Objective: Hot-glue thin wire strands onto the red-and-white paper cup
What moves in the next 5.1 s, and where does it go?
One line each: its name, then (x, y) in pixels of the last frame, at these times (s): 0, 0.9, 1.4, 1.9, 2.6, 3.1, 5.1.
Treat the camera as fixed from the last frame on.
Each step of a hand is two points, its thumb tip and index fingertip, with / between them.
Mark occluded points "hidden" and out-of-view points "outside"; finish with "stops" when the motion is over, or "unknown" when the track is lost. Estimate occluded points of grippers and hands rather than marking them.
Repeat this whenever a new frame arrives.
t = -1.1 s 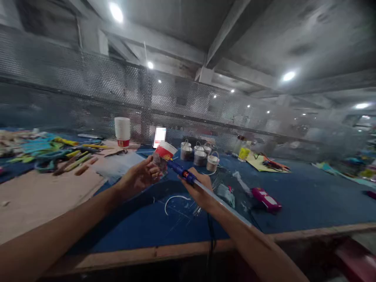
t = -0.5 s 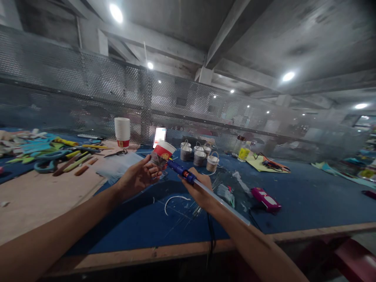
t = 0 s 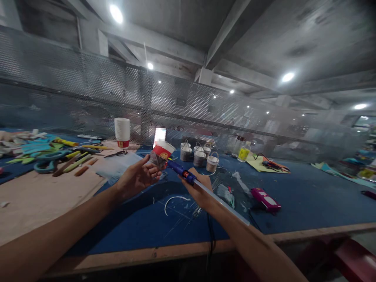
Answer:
red-and-white paper cup: (162, 154) (160, 152) (158, 150) (161, 152) (169, 157) (169, 158) (174, 162)
blue hot glue gun: (183, 173) (184, 173) (192, 164) (193, 172) (198, 177) hidden hidden
left hand: (151, 158)/(160, 161) (151, 158)/(160, 162) (147, 155)/(154, 159) (152, 158)/(157, 160) (161, 168)/(163, 162) (160, 166)/(164, 164) (166, 171)/(171, 167)
right hand: (182, 178)/(187, 182) (183, 178)/(187, 181) (186, 167)/(189, 172) (188, 177)/(196, 183) (168, 181)/(167, 172) (179, 170)/(178, 175) (183, 169)/(183, 173)

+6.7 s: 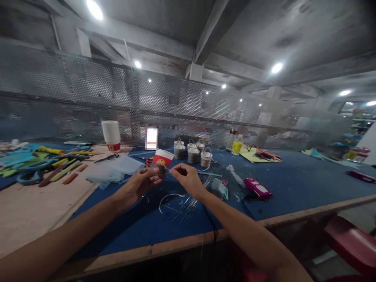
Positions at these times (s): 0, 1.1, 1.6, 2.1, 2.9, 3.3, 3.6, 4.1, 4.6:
red-and-white paper cup: (162, 161) hidden hidden (166, 164) (160, 161) (160, 159) (157, 158) (155, 158) (154, 157)
blue hot glue gun: hidden hidden hidden hidden hidden (189, 172) (189, 165) (189, 150) (180, 164)
right hand: (170, 170)/(171, 175) (174, 167)/(175, 172) (172, 170)/(175, 175) (172, 169)/(173, 171) (183, 165)/(183, 164) (186, 176)/(196, 180) (189, 168)/(197, 177) (186, 158)/(184, 160) (175, 172)/(176, 171)

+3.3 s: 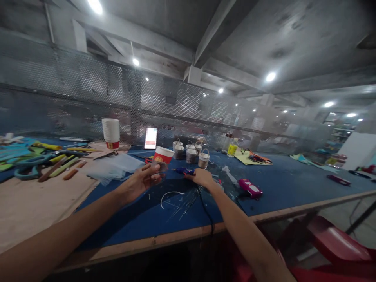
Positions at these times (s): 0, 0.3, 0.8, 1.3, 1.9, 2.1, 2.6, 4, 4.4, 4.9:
red-and-white paper cup: (163, 158) (160, 157) (158, 157) (157, 156) stops
blue hot glue gun: (187, 172) (188, 164) (190, 151) (181, 163) (180, 168) (180, 168) (180, 168) (181, 167) stops
left hand: (161, 168)/(163, 164) (158, 165)/(161, 163) (157, 164)/(157, 162) (154, 163)/(158, 162) (157, 162)/(160, 162) (157, 163)/(160, 162) (157, 163)/(159, 162) (153, 161)/(157, 161) stops
right hand: (185, 175)/(194, 180) (188, 168)/(195, 176) (188, 158)/(185, 160) (176, 170)/(177, 170) (176, 175)/(179, 176) (176, 174)/(179, 176) (177, 174)/(182, 177) stops

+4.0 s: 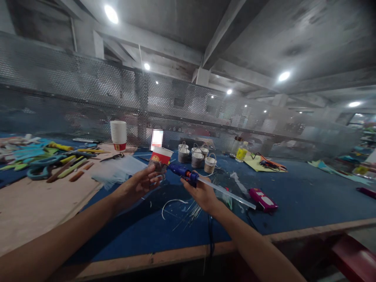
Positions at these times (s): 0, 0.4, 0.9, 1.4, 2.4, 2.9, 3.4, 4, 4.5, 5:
right hand: (182, 180)/(187, 183) (183, 180)/(188, 183) (183, 180)/(188, 182) (183, 179)/(188, 182) (187, 181)/(192, 186) (188, 177)/(193, 180) (162, 176)/(166, 177) (174, 168)/(174, 174) stops

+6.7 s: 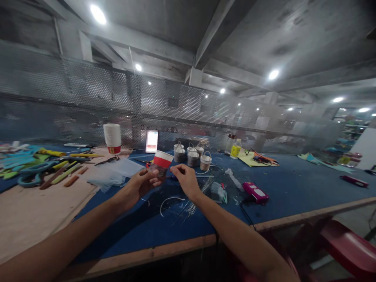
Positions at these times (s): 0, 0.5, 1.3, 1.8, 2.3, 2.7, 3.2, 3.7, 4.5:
right hand: (172, 167)/(171, 172) (172, 168)/(172, 173) (171, 168)/(171, 173) (172, 168)/(173, 174) (172, 168)/(173, 174) (171, 169)/(171, 173) (166, 174)/(168, 178) (169, 171)/(169, 175) (176, 167)/(176, 172)

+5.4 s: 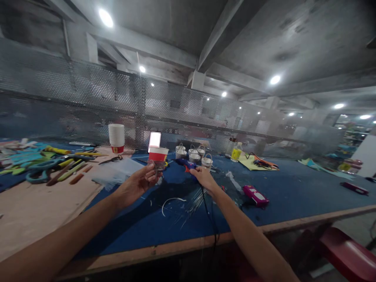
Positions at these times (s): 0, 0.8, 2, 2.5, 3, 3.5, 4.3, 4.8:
blue hot glue gun: (188, 164) (186, 168) (182, 174) (181, 176) (180, 176) (181, 176) stops
left hand: (156, 167)/(158, 164) (159, 171)/(154, 167) (162, 172)/(155, 168) (161, 172)/(157, 167) (163, 173)/(157, 167) (162, 173)/(157, 168) (162, 172)/(157, 167) (160, 170)/(158, 166)
right hand: (190, 170)/(192, 177) (179, 175)/(180, 178) (179, 179)/(182, 179) (179, 181)/(181, 180) (179, 181)/(182, 182) (178, 181)/(183, 182) stops

